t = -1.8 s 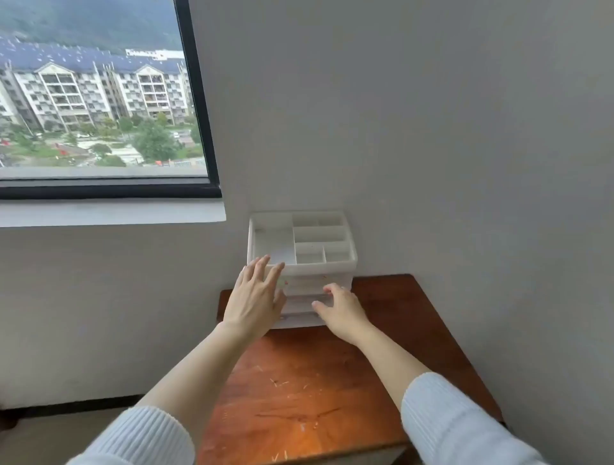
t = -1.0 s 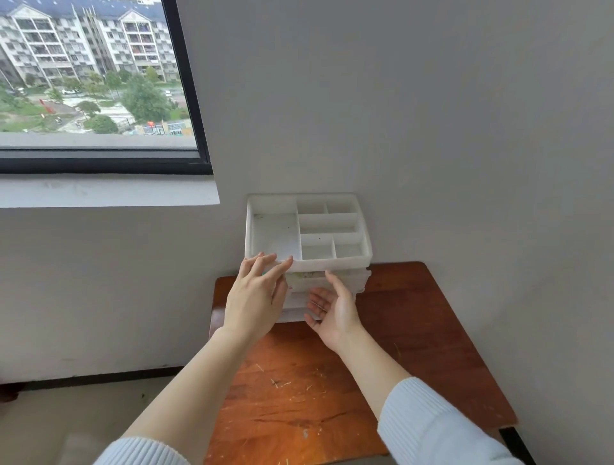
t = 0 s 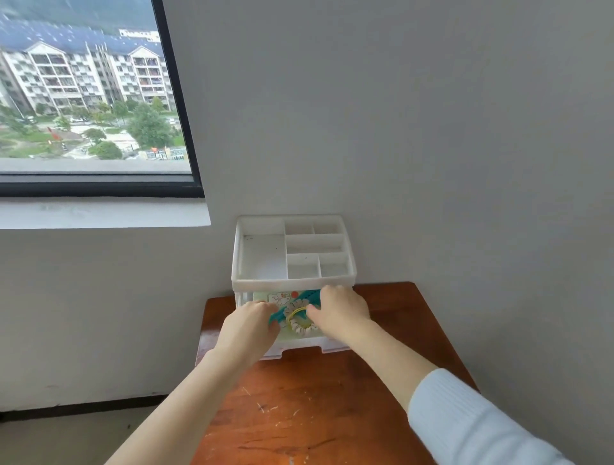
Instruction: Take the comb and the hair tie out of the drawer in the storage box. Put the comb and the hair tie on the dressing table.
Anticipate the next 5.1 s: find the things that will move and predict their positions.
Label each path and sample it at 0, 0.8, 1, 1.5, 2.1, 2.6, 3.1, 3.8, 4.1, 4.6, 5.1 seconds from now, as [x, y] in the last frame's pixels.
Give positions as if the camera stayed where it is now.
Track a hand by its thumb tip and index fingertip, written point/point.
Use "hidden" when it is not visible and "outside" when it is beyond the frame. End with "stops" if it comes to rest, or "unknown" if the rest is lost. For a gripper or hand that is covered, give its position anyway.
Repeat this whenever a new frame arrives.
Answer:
teal combs: [294, 307] [299, 303] [299, 299] [275, 324] hidden hidden hidden hidden hidden hidden hidden
beige and yellow hair ties: [302, 317] [325, 300] [327, 296] [304, 290] hidden hidden hidden hidden hidden hidden hidden
left hand: [274, 317]/[277, 303] [274, 314]/[273, 305] [280, 306]/[278, 310] [243, 313]/[248, 331] unknown
right hand: [310, 301]/[320, 303] [330, 299]/[339, 305] [333, 293]/[340, 301] [308, 284]/[316, 289] outside unknown

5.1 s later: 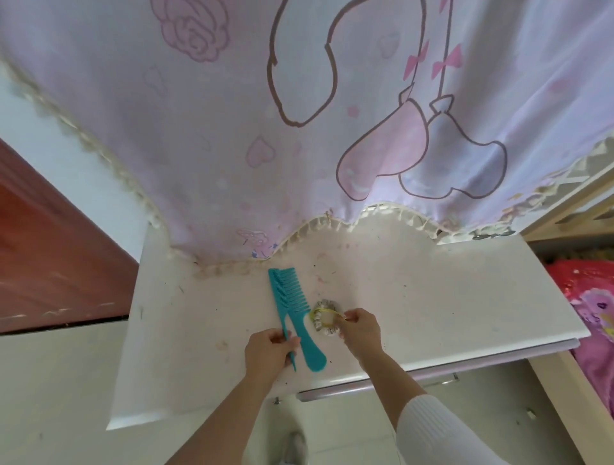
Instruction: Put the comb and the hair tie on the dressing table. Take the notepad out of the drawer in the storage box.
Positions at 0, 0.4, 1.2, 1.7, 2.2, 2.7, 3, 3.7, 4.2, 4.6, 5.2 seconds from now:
teal combs: [294, 314] [266, 313] [266, 313] hidden hidden hidden hidden hidden hidden hidden hidden
beige and yellow hair ties: [326, 316] [323, 313] [250, 421] hidden hidden hidden hidden hidden hidden hidden hidden
left hand: [297, 340]/[293, 339] [288, 342]/[276, 337] outside unknown
right hand: [333, 318]/[339, 318] [329, 321]/[344, 313] outside unknown

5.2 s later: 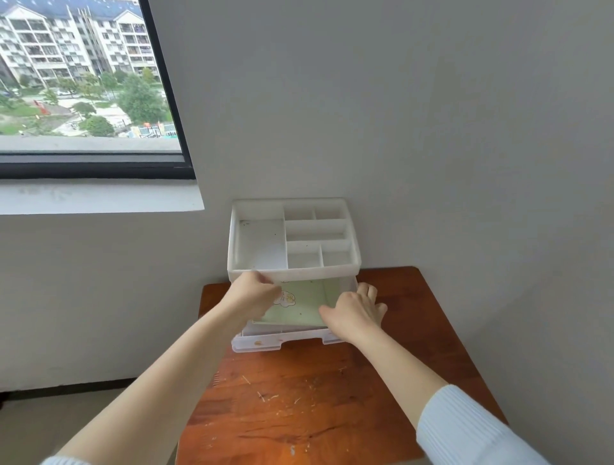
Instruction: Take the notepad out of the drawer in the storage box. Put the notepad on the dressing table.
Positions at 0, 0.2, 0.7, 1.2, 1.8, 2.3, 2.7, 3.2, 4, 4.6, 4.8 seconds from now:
translucent white plastic drawer: [296, 321] [296, 321] [296, 321] [296, 321] [288, 276] [317, 277] [317, 277] hidden hidden hidden hidden
green cartoon notepad: [299, 302] [298, 304] [311, 304] [312, 335] [306, 302] [273, 424] outside hidden hidden hidden hidden
left hand: [272, 290]/[279, 293] [259, 299]/[260, 294] [276, 315]/[266, 302] [276, 342]/[278, 338] [271, 313]/[274, 302] outside/[233, 458] unknown
right hand: [326, 304]/[340, 309] [329, 302]/[343, 309] [360, 291]/[359, 308] [353, 344]/[345, 332] [344, 299]/[334, 291] [310, 387]/[303, 378] outside unknown

